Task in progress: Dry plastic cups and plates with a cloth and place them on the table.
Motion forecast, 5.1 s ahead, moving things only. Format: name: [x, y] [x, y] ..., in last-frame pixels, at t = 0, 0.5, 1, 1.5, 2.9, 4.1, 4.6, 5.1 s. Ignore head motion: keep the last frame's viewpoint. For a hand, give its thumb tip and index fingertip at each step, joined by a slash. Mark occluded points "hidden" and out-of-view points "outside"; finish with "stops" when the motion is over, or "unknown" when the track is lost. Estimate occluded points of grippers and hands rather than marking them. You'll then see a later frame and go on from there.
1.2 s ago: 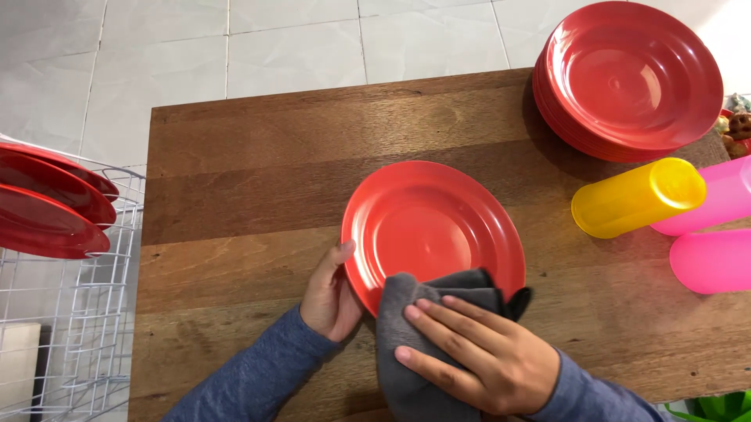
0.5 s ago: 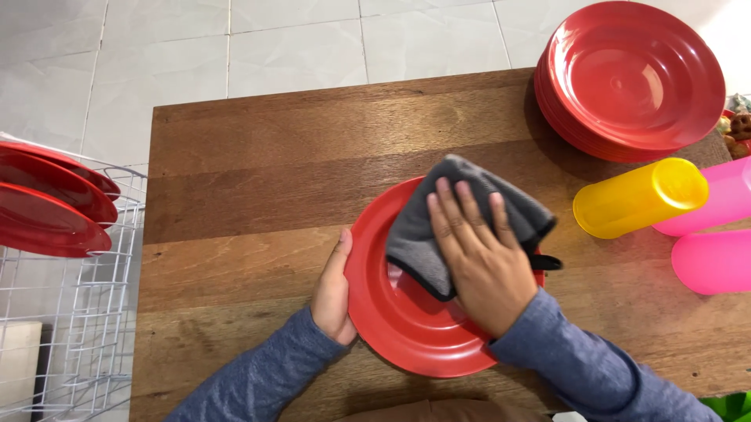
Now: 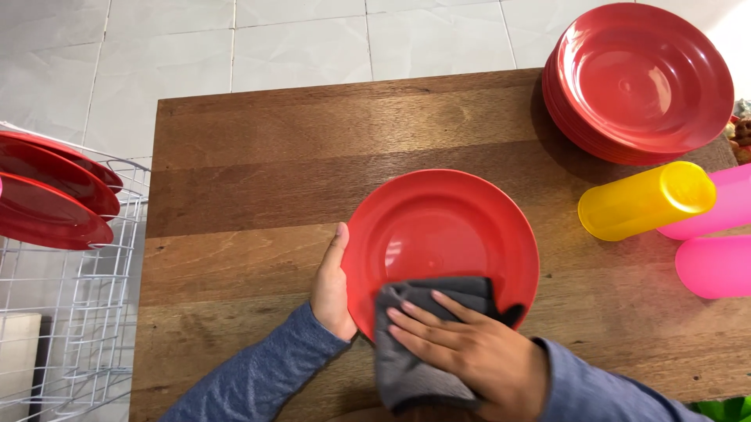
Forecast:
red plastic plate: [440, 263] [438, 271] [437, 265] [430, 263] [378, 265] [3, 368] outside outside
dark gray cloth: [434, 340] [502, 275] [422, 342] [519, 273] [430, 254] [456, 216] [460, 213] [450, 217]
left hand: [341, 224]/[384, 215] [344, 226]/[386, 218] [341, 224]/[384, 217] [335, 220]/[375, 213] [290, 222]/[347, 210] outside/[7, 361] outside outside
right hand: [447, 408]/[391, 331] [495, 333]/[459, 250] [432, 403]/[380, 330] [511, 319]/[477, 247] [418, 276]/[384, 241] [467, 262]/[429, 200] [466, 268]/[435, 196] [449, 242]/[424, 197]

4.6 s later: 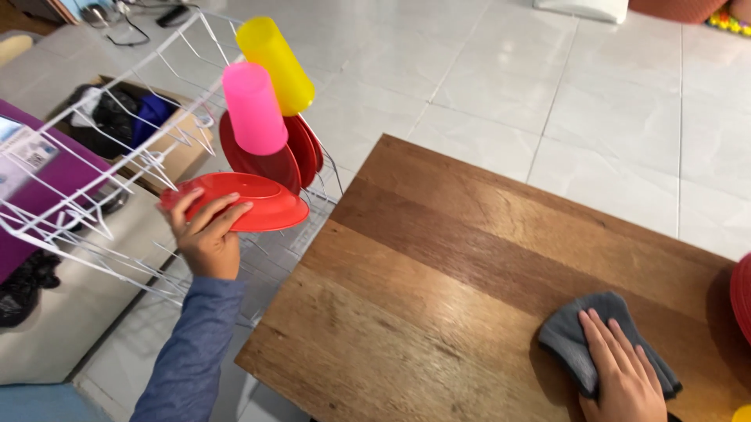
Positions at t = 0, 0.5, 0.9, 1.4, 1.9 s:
red plastic plate: [237, 203] [246, 177] [259, 166] [258, 157] [278, 154]
left hand: [222, 205]/[249, 203] [239, 179]/[262, 163] [251, 154]/[261, 132] [268, 144]/[275, 123] [422, 218]/[429, 222]
right hand: [580, 399]/[584, 314] [590, 363]/[581, 309] [589, 362]/[583, 309] [582, 402]/[585, 312] [585, 405]/[582, 314]

